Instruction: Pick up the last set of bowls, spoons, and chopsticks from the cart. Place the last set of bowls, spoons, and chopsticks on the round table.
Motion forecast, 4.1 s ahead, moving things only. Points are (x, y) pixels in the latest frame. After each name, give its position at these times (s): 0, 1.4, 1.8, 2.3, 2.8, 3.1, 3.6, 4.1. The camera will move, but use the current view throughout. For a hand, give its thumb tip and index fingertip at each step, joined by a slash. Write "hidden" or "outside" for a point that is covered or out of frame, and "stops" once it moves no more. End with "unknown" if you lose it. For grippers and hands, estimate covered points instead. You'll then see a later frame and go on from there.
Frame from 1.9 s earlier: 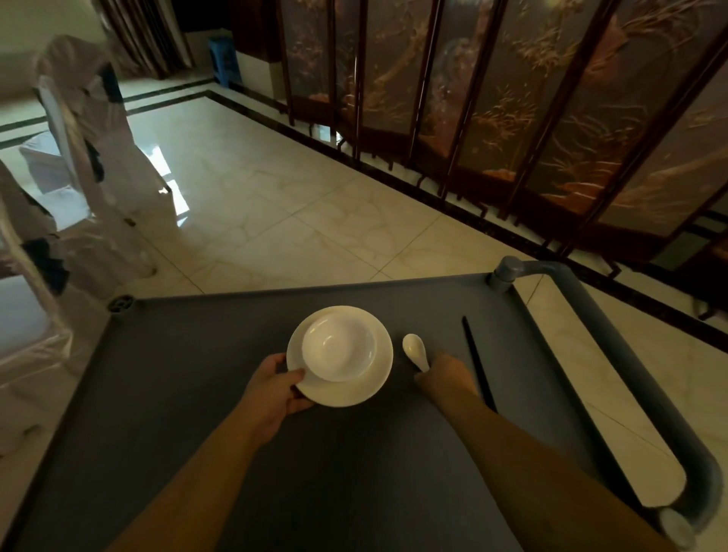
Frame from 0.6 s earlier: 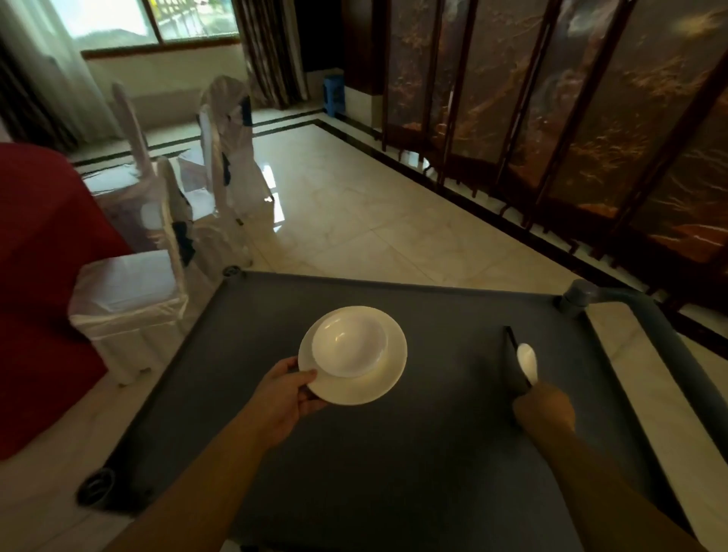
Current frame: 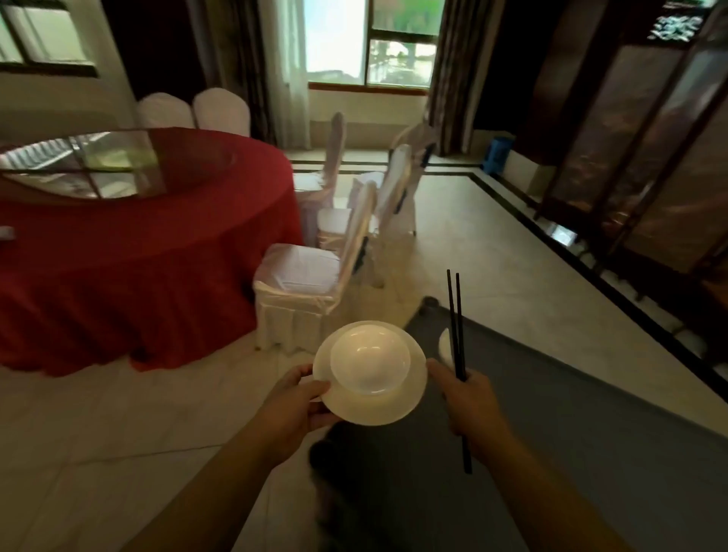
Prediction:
white plate with bowl: (370, 371) outside outside hidden hidden hidden hidden hidden
white ceramic spoon: (447, 349) outside outside hidden hidden hidden hidden hidden
pair of black chopsticks: (460, 362) outside outside hidden hidden hidden hidden hidden
left hand: (317, 384)/(312, 367) outside unknown
right hand: (415, 361)/(418, 371) outside outside unknown

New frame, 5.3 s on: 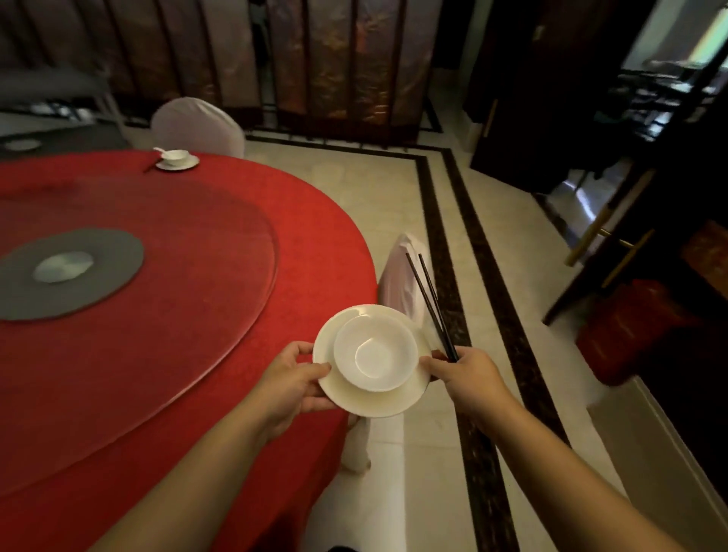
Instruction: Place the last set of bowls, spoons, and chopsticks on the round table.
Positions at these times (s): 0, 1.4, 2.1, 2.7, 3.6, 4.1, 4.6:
white plate with bowl: (372, 359) (337, 281) (325, 299) stops
white ceramic spoon: hidden (320, 265) (311, 277) (312, 277) (324, 293) (329, 301) (330, 297)
pair of black chopsticks: (442, 332) (333, 253) (325, 268) (322, 268) (328, 287) (312, 246) (338, 263)
left hand: (326, 368)/(324, 355) (336, 308)/(325, 315) (326, 323)/(316, 326) (321, 315)/(315, 324) (324, 318)/(315, 324) (323, 317)/(315, 324) (322, 313)/(310, 313)
right hand: (422, 358)/(425, 368) (338, 261)/(340, 266) (325, 274)/(335, 279) (327, 267)/(328, 279) (331, 283)/(318, 290) (316, 253)/(322, 258) (348, 279)/(343, 274)

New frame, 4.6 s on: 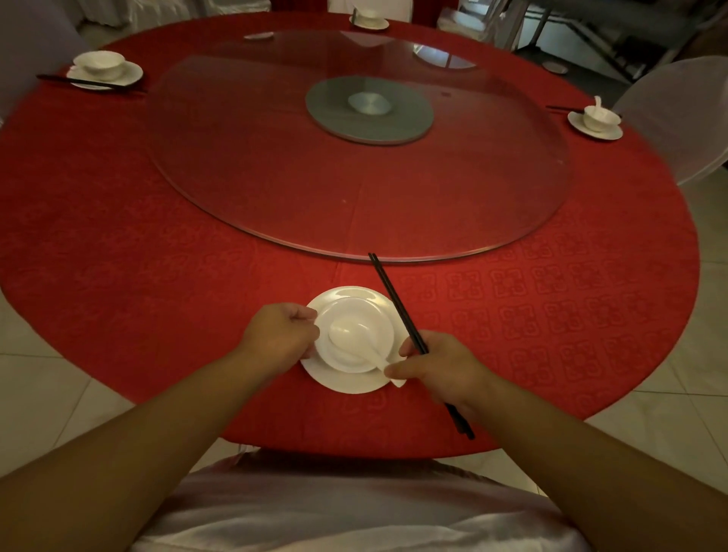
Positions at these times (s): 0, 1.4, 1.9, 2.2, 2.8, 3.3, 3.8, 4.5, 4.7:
white ceramic spoon: (364, 349) (373, 337) stops
pair of black chopsticks: (419, 341) (446, 328) (418, 343) (407, 343) (403, 349) (402, 348) (408, 351) stops
left hand: (309, 334)/(314, 316) (438, 380)/(430, 391) (431, 406)/(432, 413) (417, 407)/(418, 412) (418, 412)/(418, 420) (380, 446)/(367, 447) (300, 313)/(300, 311) (310, 343)/(314, 321) (307, 329)/(305, 314)
right hand: (388, 372)/(401, 359) (441, 315)/(427, 325) (417, 357)/(413, 351) (405, 355)/(406, 346) (401, 358)/(406, 347) (405, 344)/(405, 343) (405, 335)/(402, 336) (407, 347)/(408, 342) (430, 336)/(425, 339)

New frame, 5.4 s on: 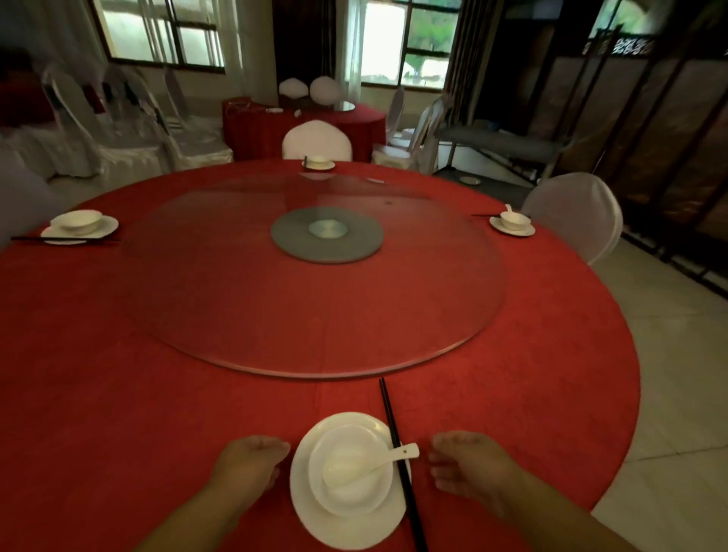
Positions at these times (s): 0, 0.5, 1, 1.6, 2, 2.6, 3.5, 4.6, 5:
white plate with bowl: (350, 478) (349, 471) (350, 473) (351, 472) (350, 473) (356, 474) (349, 474) (362, 453) (362, 453)
left hand: (286, 449)/(287, 452) (299, 475)/(301, 465) (293, 468)/(298, 463) (293, 468)/(297, 463) (292, 468)/(297, 465) (299, 468)/(304, 460) (293, 469)/(298, 466) (696, 357)/(687, 365) outside
right hand: (434, 442)/(428, 445) (408, 466)/(413, 467) (406, 466)/(407, 460) (404, 465)/(404, 456) (402, 465)/(404, 459) (410, 470)/(413, 469) (403, 468)/(405, 464) outside outside

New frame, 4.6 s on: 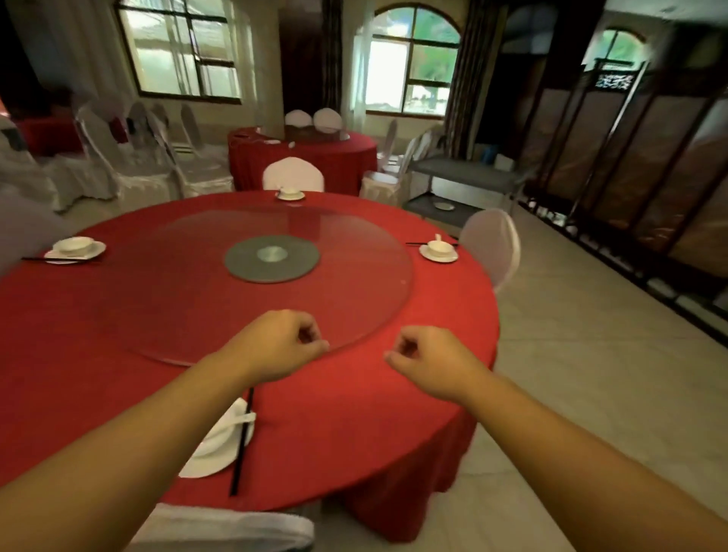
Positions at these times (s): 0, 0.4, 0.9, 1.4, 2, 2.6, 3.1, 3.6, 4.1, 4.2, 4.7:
left hand: (326, 347)/(316, 351) (464, 297)/(459, 300) (524, 249)/(518, 252) (530, 232)/(526, 236) (472, 236)/(474, 238) (457, 255)/(456, 259) (445, 262)/(444, 264) (445, 265)/(444, 264) (447, 266)/(447, 265) stops
right hand: (387, 356)/(400, 362) (540, 309)/(548, 315) (579, 242)/(580, 245) (569, 210)/(569, 212) (496, 201)/(496, 203) (447, 229)/(445, 230) (443, 241)/(439, 242) stops

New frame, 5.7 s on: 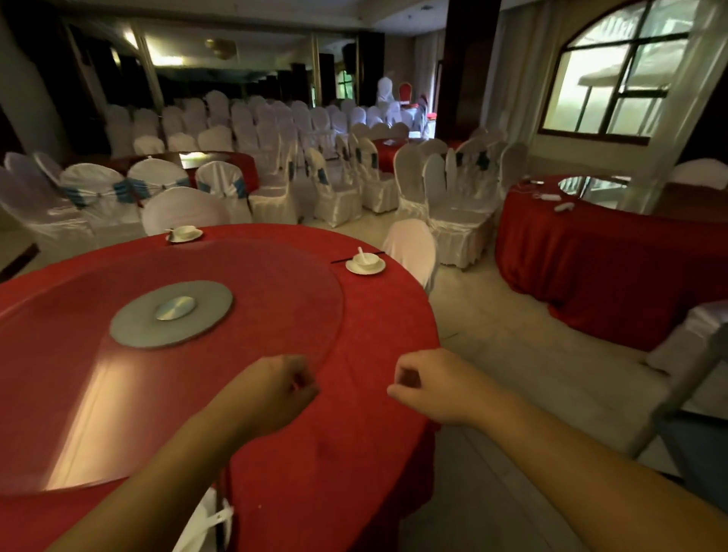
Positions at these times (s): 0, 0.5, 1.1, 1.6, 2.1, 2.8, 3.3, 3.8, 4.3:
left hand: (327, 382)/(322, 385) (470, 292)/(464, 294) (446, 234)/(440, 237) (418, 229)/(414, 233) (402, 238)/(406, 241) (377, 275)/(377, 277) stops
right hand: (397, 385)/(410, 387) (515, 296)/(524, 298) (478, 219)/(481, 221) (443, 209)/(444, 210) (406, 208)/(405, 208) (371, 248)/(361, 248) (372, 254)/(363, 253) stops

